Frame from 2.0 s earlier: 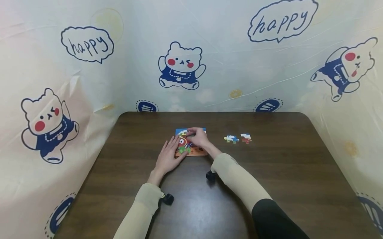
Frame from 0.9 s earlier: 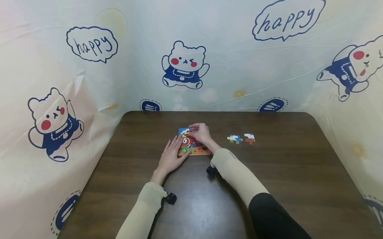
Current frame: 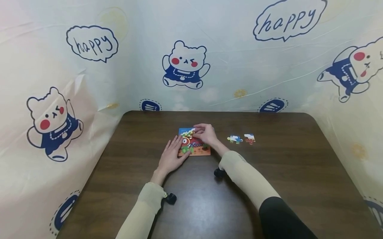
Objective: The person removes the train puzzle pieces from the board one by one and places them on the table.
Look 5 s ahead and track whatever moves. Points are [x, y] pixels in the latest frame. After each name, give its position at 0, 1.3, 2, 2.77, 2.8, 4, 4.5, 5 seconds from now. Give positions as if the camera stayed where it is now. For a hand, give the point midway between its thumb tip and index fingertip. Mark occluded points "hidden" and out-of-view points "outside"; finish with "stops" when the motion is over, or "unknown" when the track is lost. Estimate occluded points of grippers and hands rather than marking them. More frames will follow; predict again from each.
blue sky and green hill corner puzzle piece: [189, 133] [222, 136] stops
right hand: [188, 130] [219, 135] [219, 137] [198, 141] [198, 141] [197, 140] [200, 140] [205, 138]

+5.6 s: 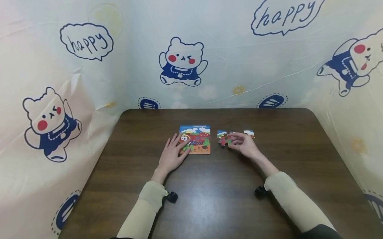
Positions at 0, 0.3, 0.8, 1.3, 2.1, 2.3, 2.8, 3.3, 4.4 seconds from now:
red train rear and green cactus puzzle piece: [226, 141] [236, 144] [246, 147] [251, 148] stops
right hand: [223, 140] [234, 143] [244, 145] [249, 148] [249, 148] [250, 148] [242, 137] [216, 138] [192, 140]

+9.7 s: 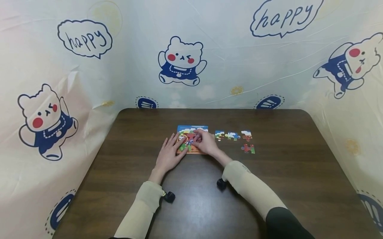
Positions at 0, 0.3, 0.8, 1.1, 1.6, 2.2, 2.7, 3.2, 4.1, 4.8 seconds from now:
red train body puzzle piece with wheels: [192, 139] [191, 138] [192, 138] [195, 136] [203, 137] [222, 143] [231, 147] stops
right hand: [187, 137] [186, 138] [188, 136] [192, 134] [200, 134] [219, 142] [229, 145] stops

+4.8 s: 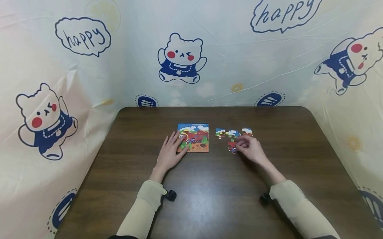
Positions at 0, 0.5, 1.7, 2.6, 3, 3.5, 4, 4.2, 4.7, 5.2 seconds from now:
right hand: [231, 143] [229, 142] [187, 133] [180, 131] stops

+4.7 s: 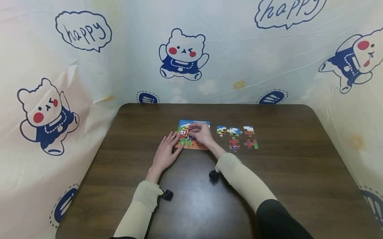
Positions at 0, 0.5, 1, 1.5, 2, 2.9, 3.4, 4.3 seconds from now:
train face puzzle piece: [184, 133] [184, 133] [184, 132] [183, 133] [185, 131] [203, 132] [214, 136] [219, 140]
right hand: [183, 130] [182, 129] [182, 129] [181, 130] [182, 130] [202, 131] [212, 135] [216, 139]

